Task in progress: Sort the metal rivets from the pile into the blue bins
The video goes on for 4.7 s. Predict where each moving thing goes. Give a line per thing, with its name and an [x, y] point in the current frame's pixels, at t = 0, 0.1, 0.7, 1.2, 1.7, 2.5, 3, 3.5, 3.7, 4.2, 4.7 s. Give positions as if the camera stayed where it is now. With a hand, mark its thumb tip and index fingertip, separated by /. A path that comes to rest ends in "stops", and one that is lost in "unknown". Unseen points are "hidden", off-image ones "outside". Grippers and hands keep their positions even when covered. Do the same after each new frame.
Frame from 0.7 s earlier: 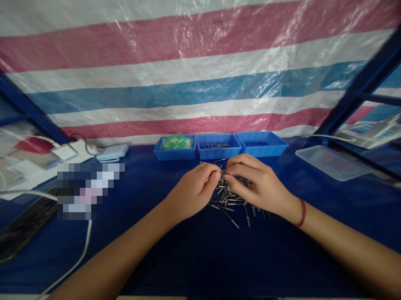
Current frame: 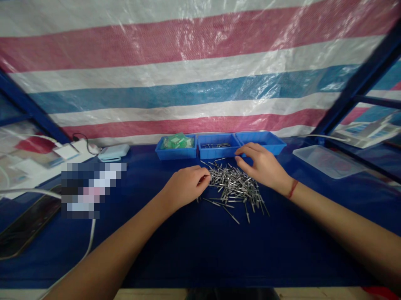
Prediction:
silver metal rivet: hidden hidden hidden hidden [208, 177] [228, 177] [229, 172] [227, 177] [229, 144] hidden hidden
left hand: [208, 177]/[208, 182] [208, 180]/[207, 185] [203, 185]/[200, 191] [204, 185]/[201, 189] [205, 179]/[203, 183] [225, 178]/[226, 178] [224, 176]/[226, 175] [222, 176]/[227, 176] [216, 172]/[219, 164] [221, 191]/[219, 193] [220, 191]/[219, 194]
right hand: [238, 158]/[234, 156] [241, 161]/[237, 160] [238, 172]/[233, 174] [234, 176]/[231, 179] [232, 179]/[229, 182] [230, 182]/[224, 182] [233, 178]/[229, 177] [233, 178]/[234, 181] [233, 148]/[233, 152] [238, 153]/[237, 155] [240, 166]/[237, 169]

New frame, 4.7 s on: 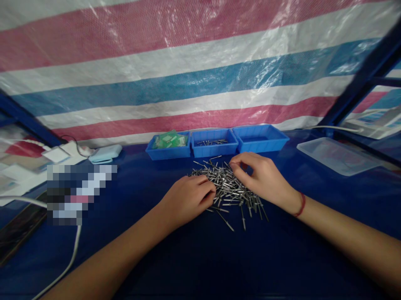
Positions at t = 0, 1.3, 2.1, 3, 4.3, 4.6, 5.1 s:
silver metal rivet: hidden hidden [216, 180] [219, 172] hidden hidden hidden
left hand: [213, 194]/[213, 197] [212, 193]/[210, 199] [211, 177]/[214, 179] [212, 175]/[214, 173] [216, 189]/[219, 191] [232, 200]/[233, 200] [232, 197]/[230, 200]
right hand: [235, 166]/[231, 170] [228, 176]/[225, 182] [221, 184]/[219, 189] [223, 177]/[219, 174] [229, 148]/[227, 145] [241, 156]/[238, 153] [235, 163]/[230, 160]

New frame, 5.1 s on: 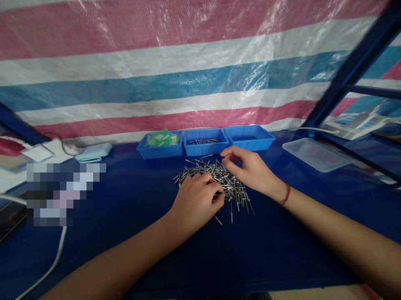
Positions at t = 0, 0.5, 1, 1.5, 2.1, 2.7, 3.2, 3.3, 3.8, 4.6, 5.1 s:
silver metal rivet: hidden hidden [212, 175] [213, 174] [214, 172] [213, 177] [216, 130] hidden hidden hidden hidden
left hand: [221, 193]/[219, 196] [210, 186]/[211, 189] [211, 179]/[211, 179] [210, 178]/[210, 176] [207, 176]/[208, 175] [208, 175]/[210, 182] [208, 180]/[211, 170] [208, 181]/[211, 174] [213, 191]/[216, 193] [213, 190]/[213, 194] [215, 181]/[215, 182]
right hand: [224, 160]/[220, 158] [223, 169]/[220, 172] [216, 182]/[213, 186] [213, 178]/[210, 182] [217, 176]/[216, 172] [216, 183]/[219, 188] [220, 134]/[222, 139] [217, 133]/[220, 138] [241, 162]/[236, 165] [232, 175]/[226, 178] [220, 180]/[219, 181]

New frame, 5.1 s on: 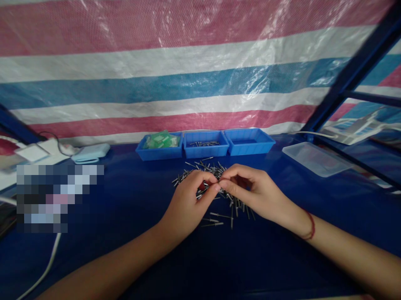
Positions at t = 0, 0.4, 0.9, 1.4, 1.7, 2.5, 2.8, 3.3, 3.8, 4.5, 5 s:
silver metal rivet: [219, 182] [219, 180] [218, 183] [220, 172] [219, 134] hidden hidden hidden hidden hidden hidden
left hand: [216, 186]/[216, 187] [215, 185]/[215, 184] [215, 186]/[215, 185] [213, 185]/[212, 174] [210, 186]/[212, 180] [236, 206]/[240, 202] [238, 206]/[238, 206] [237, 201]/[235, 204] [219, 177]/[218, 179] [223, 187]/[223, 185] [218, 184]/[219, 182]
right hand: [221, 185]/[220, 185] [224, 184]/[218, 182] [220, 188]/[216, 188] [227, 173]/[223, 177] [226, 137]/[223, 137] [241, 158]/[236, 157] [242, 159]/[236, 159] [241, 161]/[235, 162] [234, 172]/[229, 174] [230, 184]/[222, 182] [226, 184]/[221, 181]

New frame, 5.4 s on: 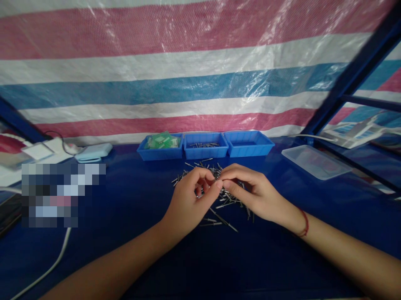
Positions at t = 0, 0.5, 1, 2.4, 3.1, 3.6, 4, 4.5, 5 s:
silver metal rivet: hidden hidden hidden hidden [222, 168] [222, 171] [222, 169] [224, 145] hidden
left hand: [218, 184]/[214, 185] [213, 184]/[214, 180] [231, 204]/[235, 203] [225, 184]/[224, 188] [222, 173]/[225, 174] [223, 175]/[223, 176] [221, 174]/[219, 174] [218, 170]/[214, 159] [196, 170]/[201, 169]
right hand: [224, 184]/[218, 186] [211, 136]/[211, 137] [237, 157]/[233, 160] [236, 164]/[229, 167] [226, 171]/[224, 172] [226, 173]/[222, 171] [225, 174]/[222, 171] [229, 146]/[226, 152] [219, 151]/[216, 149]

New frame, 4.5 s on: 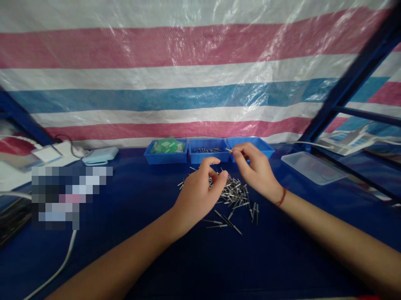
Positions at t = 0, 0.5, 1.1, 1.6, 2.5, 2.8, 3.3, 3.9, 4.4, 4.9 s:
left hand: [225, 174]/[220, 163] [203, 174]/[207, 172] [217, 178]/[220, 174] [214, 178]/[220, 178] [212, 179]/[220, 176] [212, 176]/[219, 176] [213, 183]/[216, 181] [215, 174]/[217, 173] [221, 173]/[223, 172] [220, 174]/[220, 169]
right hand: [235, 151]/[231, 157] [224, 156]/[221, 154] [228, 171]/[223, 170] [227, 174]/[222, 172] [226, 174]/[222, 174] [226, 174]/[222, 174] [227, 175]/[222, 174] [224, 180]/[218, 178] [223, 176]/[220, 179] [225, 174]/[225, 174]

